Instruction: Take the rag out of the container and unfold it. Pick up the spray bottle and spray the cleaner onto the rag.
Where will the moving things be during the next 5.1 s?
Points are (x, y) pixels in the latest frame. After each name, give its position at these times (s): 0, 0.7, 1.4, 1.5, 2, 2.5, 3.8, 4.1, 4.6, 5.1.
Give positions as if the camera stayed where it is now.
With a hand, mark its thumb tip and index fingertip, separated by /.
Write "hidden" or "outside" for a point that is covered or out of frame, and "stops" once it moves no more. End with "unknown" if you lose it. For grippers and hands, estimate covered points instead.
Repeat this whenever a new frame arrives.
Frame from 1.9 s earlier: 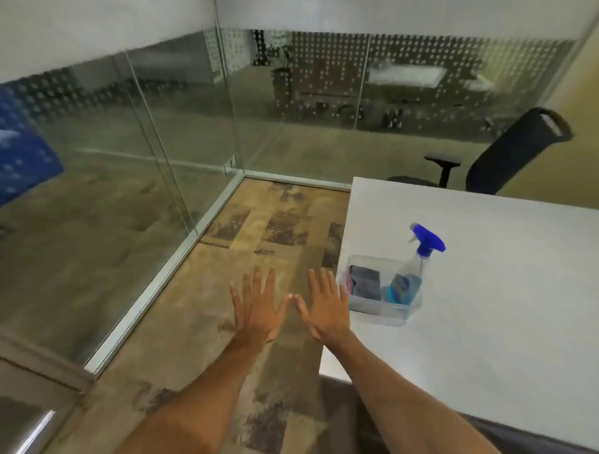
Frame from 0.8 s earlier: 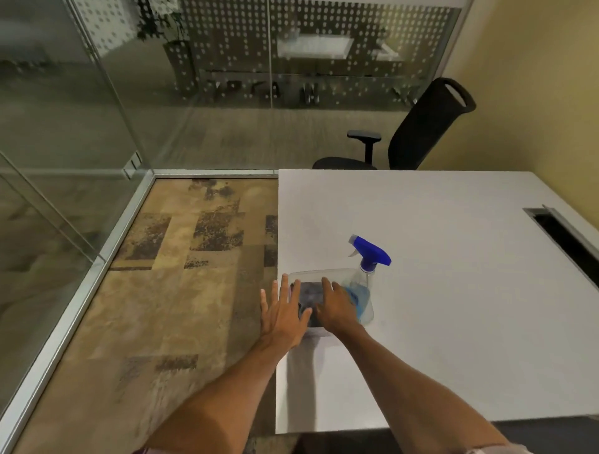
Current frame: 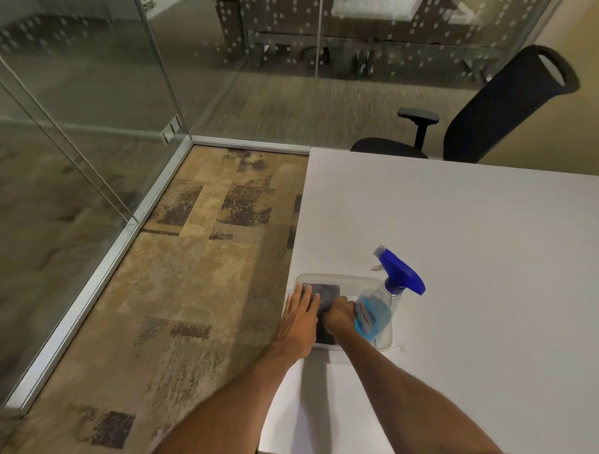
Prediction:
gray rag with pink trim: (324, 307) (298, 289) (254, 285) (258, 270) (234, 222) (253, 205) (265, 155) (244, 138) (242, 142) (232, 151)
clear spray bottle with blue trigger head: (382, 300) (382, 300) (382, 300) (382, 300) (382, 300) (382, 300) (377, 304) (383, 284) (314, 316) (308, 309)
left hand: (313, 314)/(313, 286) (298, 258)/(289, 255) (242, 247)/(247, 241) (237, 247)/(228, 238) (215, 196)/(199, 184) (242, 148)/(247, 120) (235, 75)/(233, 55) (224, 60)/(221, 40) (211, 65)/(213, 47) (201, 75)/(201, 60)
right hand: (325, 313)/(334, 304) (289, 291)/(297, 279) (267, 253)/(277, 245) (269, 243)/(275, 232) (254, 163)/(265, 138) (244, 150)/(272, 107) (367, 275)/(375, 269) (372, 235)/(387, 224) (287, 215)/(298, 219) (292, 193)/(304, 211)

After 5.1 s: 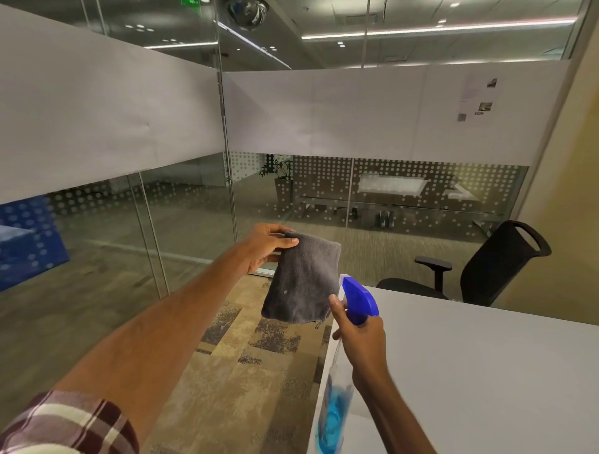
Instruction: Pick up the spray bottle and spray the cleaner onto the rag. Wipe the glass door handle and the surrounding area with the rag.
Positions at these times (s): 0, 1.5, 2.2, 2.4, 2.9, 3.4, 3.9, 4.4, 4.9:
gray rag with pink trim: (303, 279) (295, 284) (297, 287) (298, 296) (277, 331) (269, 337) (271, 340) (210, 356) outside
clear spray bottle with blue trigger head: (341, 374) (335, 386) (362, 385) (375, 386) (402, 394) (401, 408) (400, 410) (391, 414) hidden
left hand: (295, 245)/(296, 239) (291, 250)/(292, 242) (293, 253)/(295, 245) (291, 262)/(292, 255) (272, 298)/(272, 288) (265, 306)/(266, 296) (264, 309)/(265, 299) (200, 324)/(201, 312) outside
right hand: (335, 300)/(340, 310) (321, 327)/(330, 328) (346, 327)/(356, 329) (362, 333)/(367, 328) (388, 362)/(394, 350) (388, 380)/(395, 363) (386, 388)/(399, 369) (283, 402)/(314, 380) (21, 424)/(38, 390)

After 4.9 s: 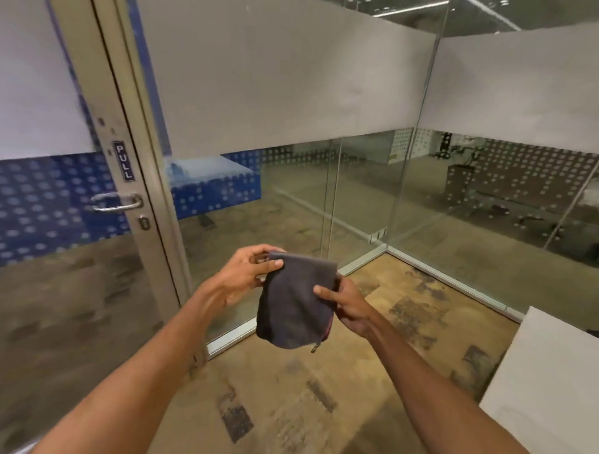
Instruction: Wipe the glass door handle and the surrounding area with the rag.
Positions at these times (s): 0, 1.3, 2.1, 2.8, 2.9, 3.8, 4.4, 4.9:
gray rag with pink trim: (297, 301) (124, 272) (83, 256) (90, 209) (96, 197) (125, 191) (123, 205) (103, 213)
left hand: (276, 267)/(282, 257) (98, 273)/(61, 241) (58, 253)/(56, 241) (68, 207)/(74, 208) (75, 200)/(80, 201) (66, 155)/(30, 134) stops
right hand: (308, 292)/(310, 276) (139, 254)/(135, 246) (92, 251)/(97, 239) (107, 187)/(97, 197) (122, 180)/(100, 189) (136, 197)/(129, 182) (118, 214)/(122, 196) (101, 226)/(93, 207)

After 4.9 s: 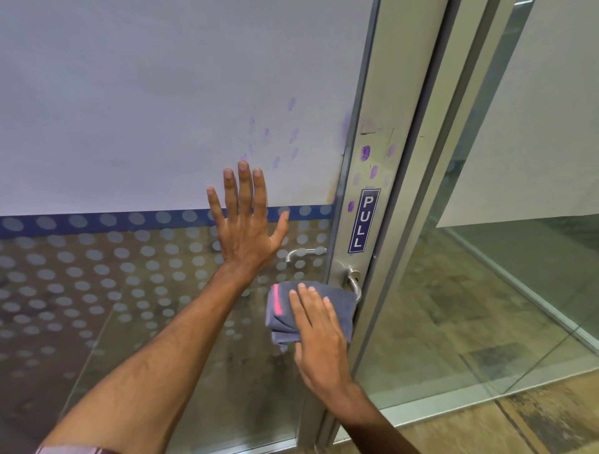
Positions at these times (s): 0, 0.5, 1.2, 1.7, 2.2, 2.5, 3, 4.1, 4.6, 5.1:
gray rag with pink trim: (309, 314) (348, 296) (326, 291) (339, 299) (316, 312) (359, 315) (350, 315) (337, 296) (331, 285) (351, 290)
right hand: (303, 341)/(295, 296) (358, 316)/(357, 280) (321, 296)/(325, 292) (327, 306)/(327, 288) (316, 333)/(292, 310) (365, 339)/(343, 314) (357, 309)/(353, 294) (346, 312)/(347, 278) (301, 280)/(303, 272) (363, 302)/(351, 283)

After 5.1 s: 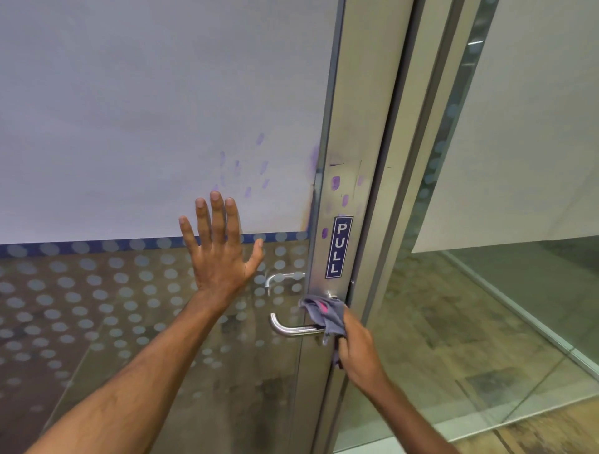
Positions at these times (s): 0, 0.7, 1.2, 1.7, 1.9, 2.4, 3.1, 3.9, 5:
gray rag with pink trim: (328, 316) (345, 326) (327, 318) (338, 315) (325, 311) (360, 336) (324, 322) (311, 337) (345, 301)
right hand: (339, 329)/(328, 309) (346, 335)/(347, 309) (330, 335)/(318, 315) (330, 314)/(317, 299) (326, 313)/(319, 309) (363, 314)/(350, 303) (337, 329)/(318, 310) (319, 333)/(319, 322) (322, 320)/(321, 316)

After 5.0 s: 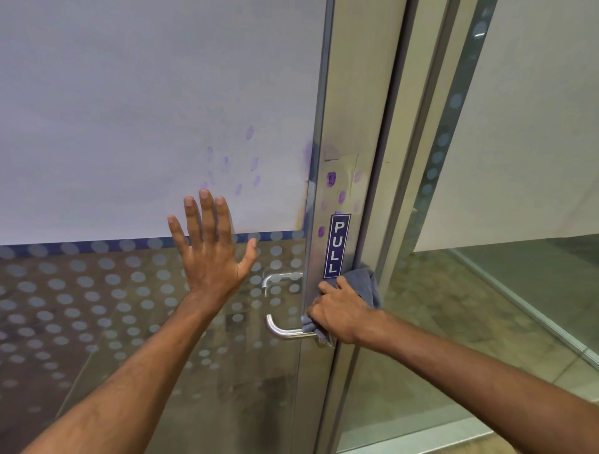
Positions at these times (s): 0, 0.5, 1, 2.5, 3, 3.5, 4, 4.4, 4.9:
gray rag with pink trim: (344, 302) (341, 335) (384, 237) (322, 262) (323, 206) (314, 242) (338, 193) (330, 256) (326, 211)
right hand: (320, 321)/(319, 318) (350, 337)/(341, 308) (360, 250)/(396, 220) (311, 282)/(327, 237) (304, 242)/(319, 192) (293, 255)/(319, 215) (321, 212)/(362, 183) (317, 259)/(350, 234) (310, 235)/(319, 185)

